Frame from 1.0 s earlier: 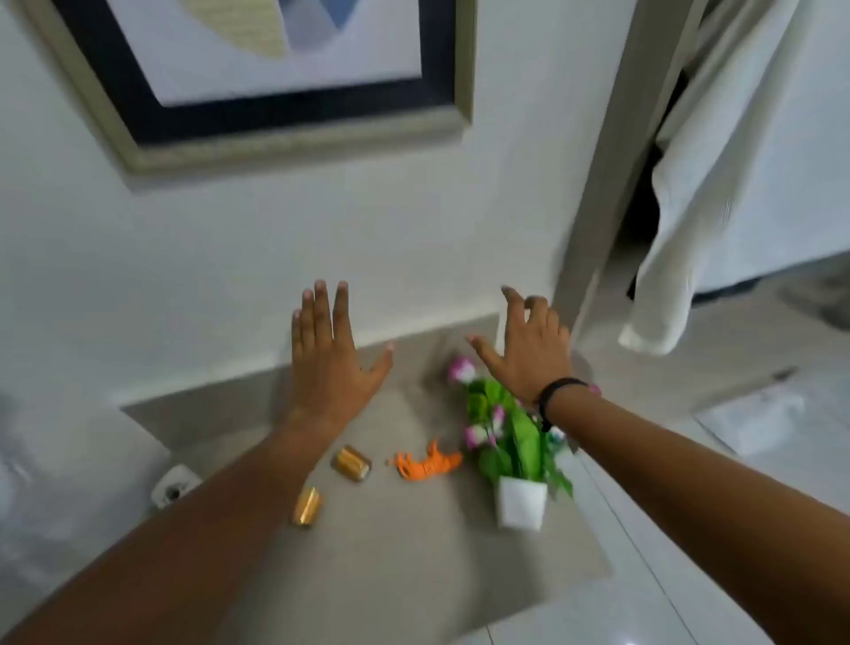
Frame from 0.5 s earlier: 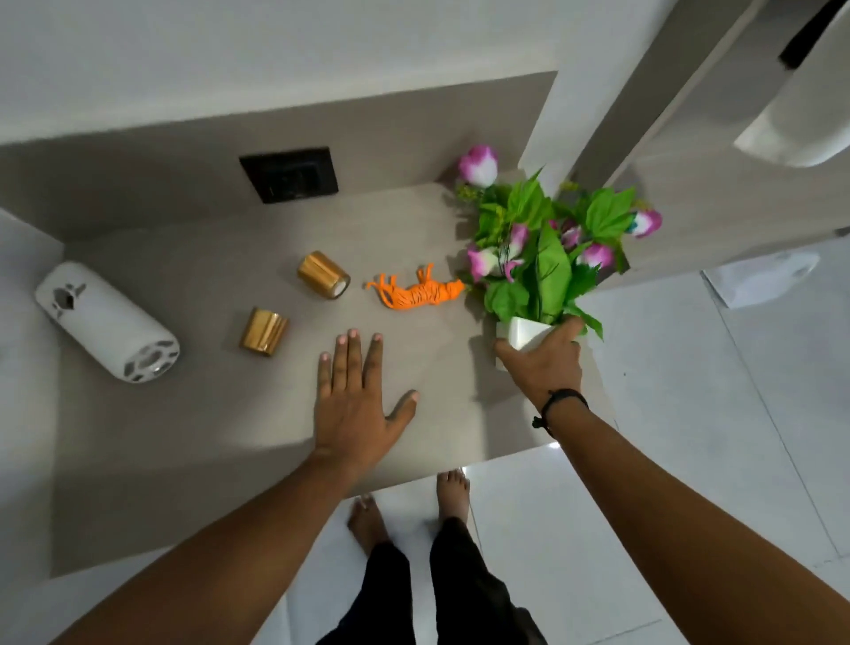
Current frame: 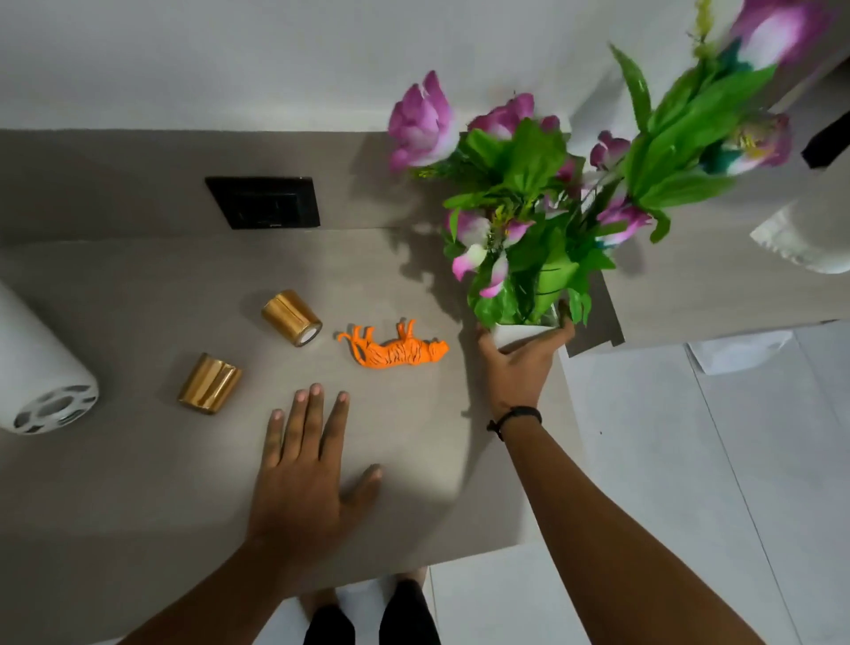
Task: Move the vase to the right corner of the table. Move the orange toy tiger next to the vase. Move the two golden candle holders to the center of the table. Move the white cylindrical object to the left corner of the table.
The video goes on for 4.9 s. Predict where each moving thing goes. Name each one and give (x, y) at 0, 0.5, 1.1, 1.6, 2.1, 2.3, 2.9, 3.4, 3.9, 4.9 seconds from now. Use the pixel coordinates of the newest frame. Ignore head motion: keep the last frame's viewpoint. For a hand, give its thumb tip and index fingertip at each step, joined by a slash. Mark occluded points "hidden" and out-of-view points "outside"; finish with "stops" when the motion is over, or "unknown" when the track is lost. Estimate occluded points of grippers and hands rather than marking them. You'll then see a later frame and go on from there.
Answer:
white vase with pink flowers: (545, 226) (529, 192) (514, 191) stops
orange toy tiger: (396, 351) (396, 351) (376, 337) (407, 250) (410, 262) stops
golden candle holder: (210, 383) (210, 383) (210, 383) (210, 383) (210, 383) (210, 383) (205, 300) (217, 253) (211, 248) (211, 248)
golden candle holder: (291, 318) (291, 318) (291, 318) (291, 318) (291, 318) (291, 318) (318, 283) (331, 244) stops
white cylindrical air freshener: (33, 366) (33, 366) (33, 366) (33, 366) (33, 366) (33, 366) (33, 366) (33, 366) outside outside
left hand: (371, 465)/(335, 394) (372, 467)/(335, 396) (375, 466)/(335, 395) (374, 466)/(336, 395) (372, 466)/(322, 395) (261, 411)/(196, 369) (225, 306)/(191, 288) (241, 260)/(201, 243) (31, 342)/outside (58, 300)/outside
right hand: (486, 328)/(549, 306) (472, 283)/(521, 275) (387, 359)/(390, 324) (400, 257)/(405, 280) (389, 309)/(451, 296) (305, 366)/(334, 329) (294, 303)/(327, 278) (313, 265)/(341, 235) (303, 445)/(328, 382) (303, 444)/(326, 384)

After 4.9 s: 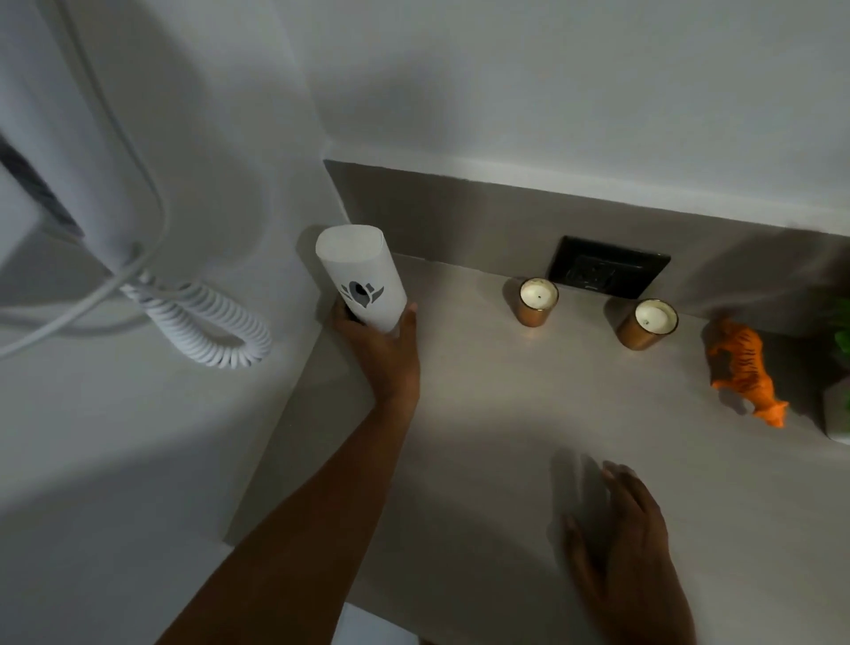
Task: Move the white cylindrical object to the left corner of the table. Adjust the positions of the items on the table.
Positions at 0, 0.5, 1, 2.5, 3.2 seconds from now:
white cylindrical air freshener: (363, 278) (362, 258) (361, 236) stops

